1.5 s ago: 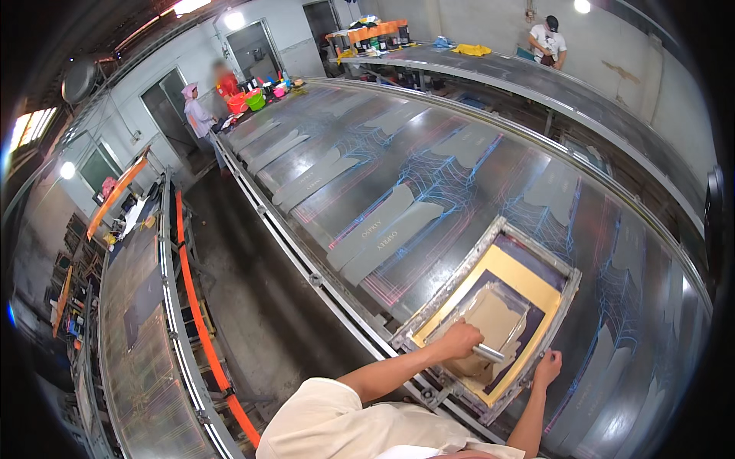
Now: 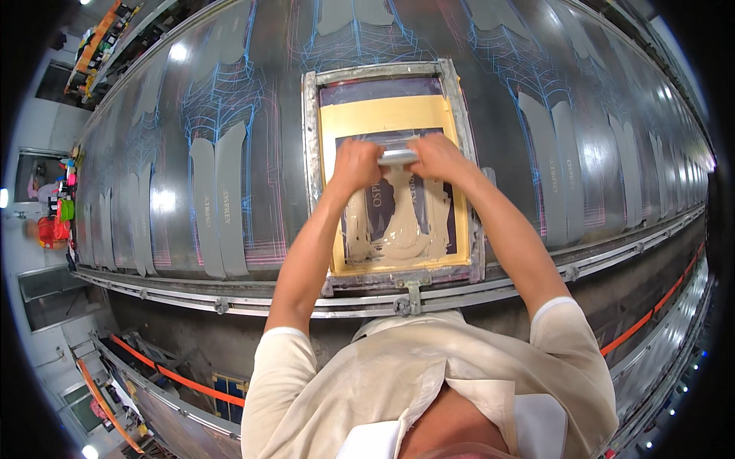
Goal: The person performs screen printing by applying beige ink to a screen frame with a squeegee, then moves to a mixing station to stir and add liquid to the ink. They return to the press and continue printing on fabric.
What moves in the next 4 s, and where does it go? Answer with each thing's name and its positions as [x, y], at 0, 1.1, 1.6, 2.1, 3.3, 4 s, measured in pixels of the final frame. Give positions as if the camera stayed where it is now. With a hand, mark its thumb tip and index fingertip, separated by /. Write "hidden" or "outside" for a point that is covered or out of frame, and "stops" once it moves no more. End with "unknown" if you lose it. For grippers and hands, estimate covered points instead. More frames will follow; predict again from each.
metal-handled squeegee: [394, 157] [392, 169] [403, 248] [393, 261] [396, 215] [389, 133]
left hand: [384, 168]/[378, 160] [380, 180]/[378, 164] [385, 256]/[396, 242] [376, 261]/[381, 255] [383, 221]/[382, 213] [378, 144]/[377, 135]
right hand: [411, 169]/[415, 157] [472, 163]/[479, 168] [485, 152]/[490, 158] [468, 157]/[471, 161] [416, 220]/[414, 209] [405, 142]/[407, 135]

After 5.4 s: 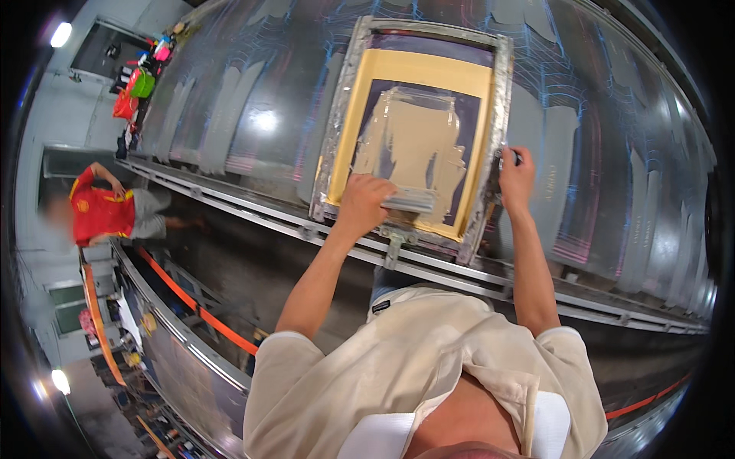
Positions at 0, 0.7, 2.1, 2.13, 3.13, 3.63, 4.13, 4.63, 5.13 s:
metal-handled squeegee: [404, 203] [408, 137] [370, 184] [369, 185] [429, 112] [426, 108] [418, 148] [428, 103] [413, 186]
left hand: [385, 206]/[394, 193] [393, 136]/[397, 131] [355, 188]/[370, 172] [354, 187]/[369, 172] [407, 122]/[408, 109] [415, 118]/[413, 109] [404, 152]/[407, 140] [415, 113]/[417, 103] [391, 190]/[400, 178]
right hand: [504, 149]/[505, 152] [513, 146]/[517, 145] [586, 313]/[582, 307] [586, 313]/[582, 307] [438, 120]/[443, 106] [440, 125]/[443, 118] [434, 159]/[437, 152] [440, 118]/[444, 112] [507, 137]/[520, 137]

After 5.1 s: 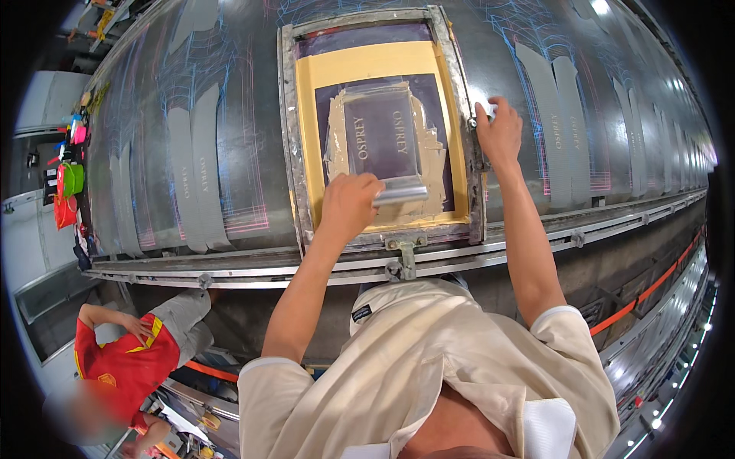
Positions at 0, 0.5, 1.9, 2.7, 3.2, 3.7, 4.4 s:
metal-handled squeegee: [396, 192] [379, 91] [383, 150] [398, 196] [377, 81] [394, 190] [379, 89]
left hand: [374, 203]/[380, 188] [360, 102]/[364, 92] [374, 160]/[367, 146] [386, 193]/[383, 188] [366, 94]/[363, 84] [381, 189]/[383, 182] [364, 106]/[366, 94]
right hand: [471, 107]/[483, 102] [477, 107]/[478, 117] [467, 108]/[474, 109] [416, 193]/[418, 185] [394, 92]/[396, 83] [406, 188]/[408, 171] [476, 108]/[480, 113]

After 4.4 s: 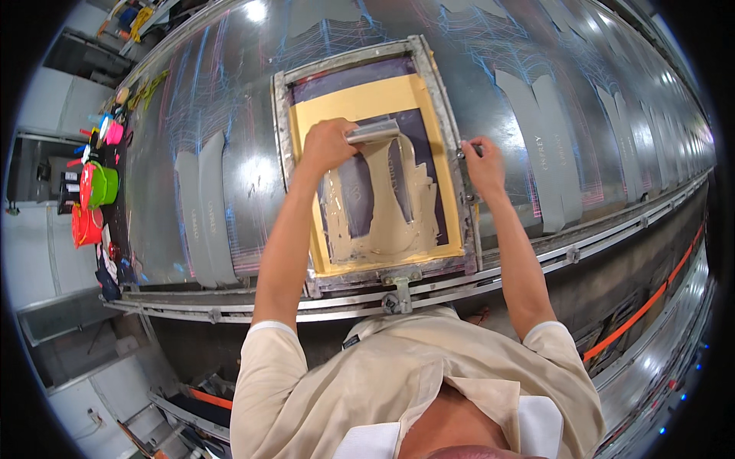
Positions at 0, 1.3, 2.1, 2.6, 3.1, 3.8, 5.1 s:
metal-handled squeegee: [371, 133] [375, 157] [386, 220] [366, 124] [383, 215] [389, 232] [375, 188]
left hand: [359, 150]/[360, 139] [360, 174]/[355, 158] [370, 223]/[369, 212] [354, 136]/[351, 128] [368, 226]/[368, 216] [366, 243]/[372, 230] [354, 193]/[364, 181]
right hand: [464, 142]/[469, 146] [434, 134]/[440, 127] [404, 220]/[405, 210] [384, 134]/[381, 125] [413, 182]/[420, 155] [461, 132]/[462, 137] [464, 138]/[465, 143]

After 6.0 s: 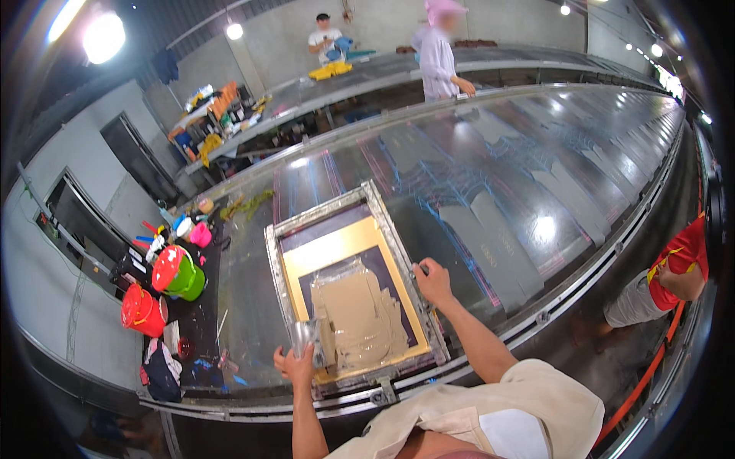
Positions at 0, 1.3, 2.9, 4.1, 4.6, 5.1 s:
metal screen printing frame with yellow tape: [350, 289] [171, 458] hidden hidden hidden hidden
metal-handled squeegee: [310, 342] outside hidden hidden hidden hidden
left hand: [310, 347]/[296, 349] outside unknown
right hand: [414, 266]/[421, 269] [169, 410]/[174, 413] unknown

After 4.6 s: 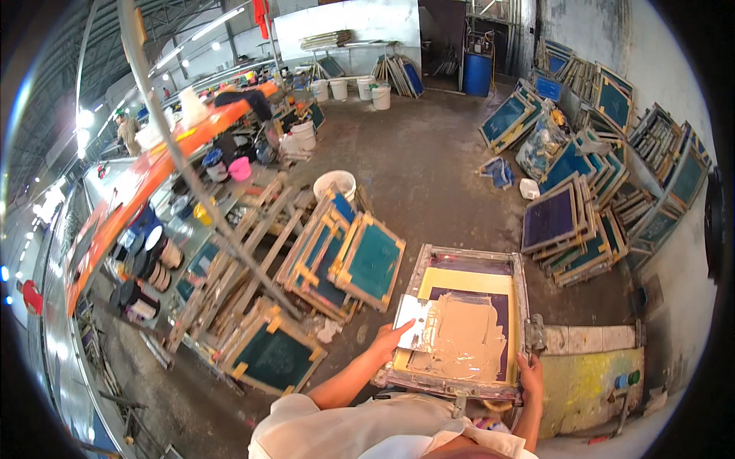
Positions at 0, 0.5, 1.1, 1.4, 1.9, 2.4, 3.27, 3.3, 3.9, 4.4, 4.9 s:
metal screen printing frame with yellow tape: [462, 321] [465, 172] [429, 114] [401, 100] [359, 83] [325, 80] [301, 90] [301, 91] [303, 89] [301, 81] [301, 81]
metal-handled squeegee: [417, 324] [431, 201] [408, 131] [388, 121] [349, 102] [322, 98] [311, 102] [311, 103] [309, 105] [307, 93] [310, 88]
left hand: [414, 321]/[414, 325] [432, 198]/[432, 208] [409, 128]/[410, 135] [389, 116]/[390, 123] [349, 98]/[350, 104] [322, 95]/[322, 100] [310, 100]/[311, 104] [310, 101]/[311, 105] [310, 102]/[312, 108] [306, 94]/[303, 94] [313, 88]/[310, 89]
right hand: [519, 355]/[523, 353] [512, 202]/[518, 209] [465, 132]/[472, 139] [432, 109]/[439, 112] [381, 89]/[385, 92] [334, 84]/[334, 87] [311, 96]/[309, 98] [311, 96]/[309, 99] [317, 48]/[315, 45] [313, 41]/[311, 38] [315, 87]/[311, 89]

